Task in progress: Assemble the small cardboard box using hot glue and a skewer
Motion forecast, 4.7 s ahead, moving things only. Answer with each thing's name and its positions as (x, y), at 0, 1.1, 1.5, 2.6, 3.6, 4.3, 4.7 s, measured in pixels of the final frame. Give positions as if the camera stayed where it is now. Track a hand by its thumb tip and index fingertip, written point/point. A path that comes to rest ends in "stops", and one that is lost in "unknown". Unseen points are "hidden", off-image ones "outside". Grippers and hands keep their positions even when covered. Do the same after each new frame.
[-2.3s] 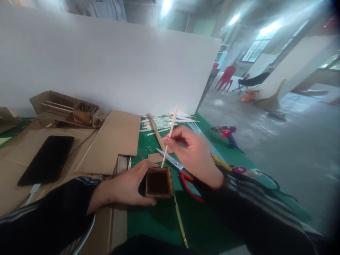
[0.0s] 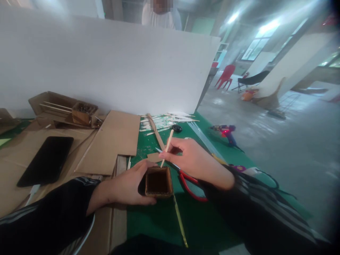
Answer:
wooden skewer: (167, 148) (166, 152) (164, 151) (162, 153) (189, 130) (170, 140) (166, 142)
right hand: (160, 153)/(166, 158) (159, 157)/(165, 163) (158, 156)/(163, 162) (157, 157)/(159, 162) (179, 133)/(178, 138) (166, 137)/(167, 143) (166, 129)/(168, 136)

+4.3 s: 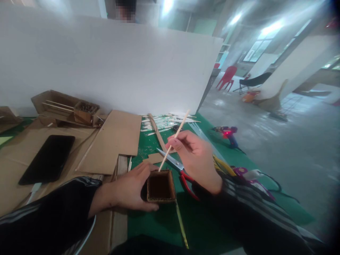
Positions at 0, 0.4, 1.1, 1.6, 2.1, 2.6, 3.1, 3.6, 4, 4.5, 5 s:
wooden skewer: (174, 141) (169, 143) (170, 143) (170, 140) (169, 140) (166, 139) (166, 139) (166, 139) (166, 142) (167, 139) (169, 146)
right hand: (170, 137)/(170, 144) (170, 129)/(171, 137) (170, 131)/(171, 139) (167, 133)/(168, 139) (166, 132)/(170, 138) (162, 130)/(169, 138) (162, 137)/(165, 142) (162, 133)/(167, 140) (163, 129)/(169, 136) (162, 134)/(169, 141) (161, 149)/(166, 154)

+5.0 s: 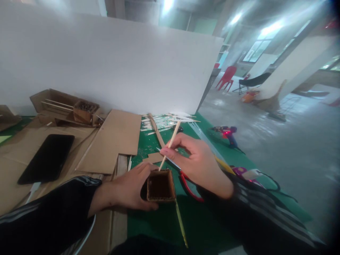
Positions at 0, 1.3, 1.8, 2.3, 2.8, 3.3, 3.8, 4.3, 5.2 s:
wooden skewer: (170, 145) (167, 150) (165, 152) (164, 154) (165, 154) (166, 155) (166, 154) (202, 135) (173, 140)
left hand: (154, 209)/(161, 174) (154, 208)/(162, 173) (154, 208)/(162, 172) (155, 209)/(162, 169) (155, 208)/(162, 168) (156, 208)/(161, 168) (155, 208)/(164, 167) (154, 210)/(161, 173) (155, 208)/(160, 174)
right hand: (162, 148)/(167, 154) (159, 155)/(171, 161) (158, 158)/(164, 162) (157, 160)/(164, 166) (157, 160)/(164, 165) (161, 162)/(159, 167) (158, 159)/(164, 165) (182, 139)/(187, 146) (167, 136)/(174, 142)

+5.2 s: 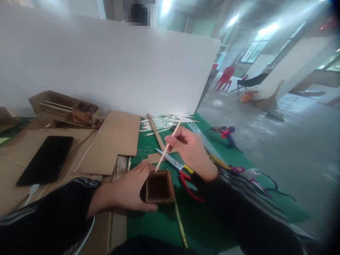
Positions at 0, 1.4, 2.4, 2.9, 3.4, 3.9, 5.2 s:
wooden skewer: (171, 141) (166, 148) (163, 149) (161, 152) (161, 155) (161, 155) (169, 148)
left hand: (154, 208)/(158, 174) (153, 209)/(160, 177) (154, 209)/(158, 178) (154, 209)/(161, 175) (154, 210)/(162, 167) (153, 208)/(162, 164) (152, 208)/(160, 177)
right hand: (165, 137)/(172, 143) (159, 154)/(161, 159) (153, 157)/(158, 163) (155, 159)/(156, 167) (155, 164)/(154, 170) (154, 164)/(154, 169) (160, 150)/(164, 158)

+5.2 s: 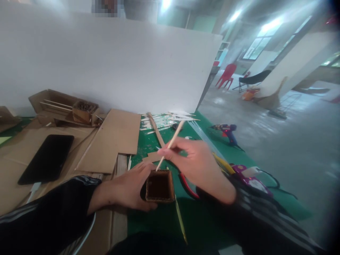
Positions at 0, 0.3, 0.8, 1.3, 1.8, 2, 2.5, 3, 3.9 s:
wooden skewer: (169, 146) (184, 136) (171, 141) (170, 140) (170, 140) (167, 145) (170, 140) (169, 140) (161, 149)
right hand: (160, 148)/(164, 156) (170, 139)/(173, 147) (161, 140)/(165, 150) (162, 137)/(166, 145) (162, 135)/(167, 143) (160, 137)/(166, 145) (162, 137)/(167, 143) (160, 137)/(165, 144) (152, 156)/(151, 163)

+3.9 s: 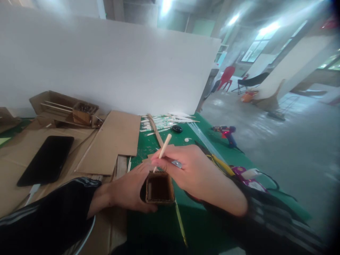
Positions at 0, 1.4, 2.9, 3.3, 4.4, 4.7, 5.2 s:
wooden skewer: (162, 152) (169, 179) (158, 166) (158, 148) (160, 151) stops
right hand: (154, 159)/(153, 166) (158, 179)/(152, 187) (151, 174)/(154, 179) (150, 157)/(151, 165) (150, 160)/(154, 168) (154, 161)/(149, 170) (146, 166)/(155, 169)

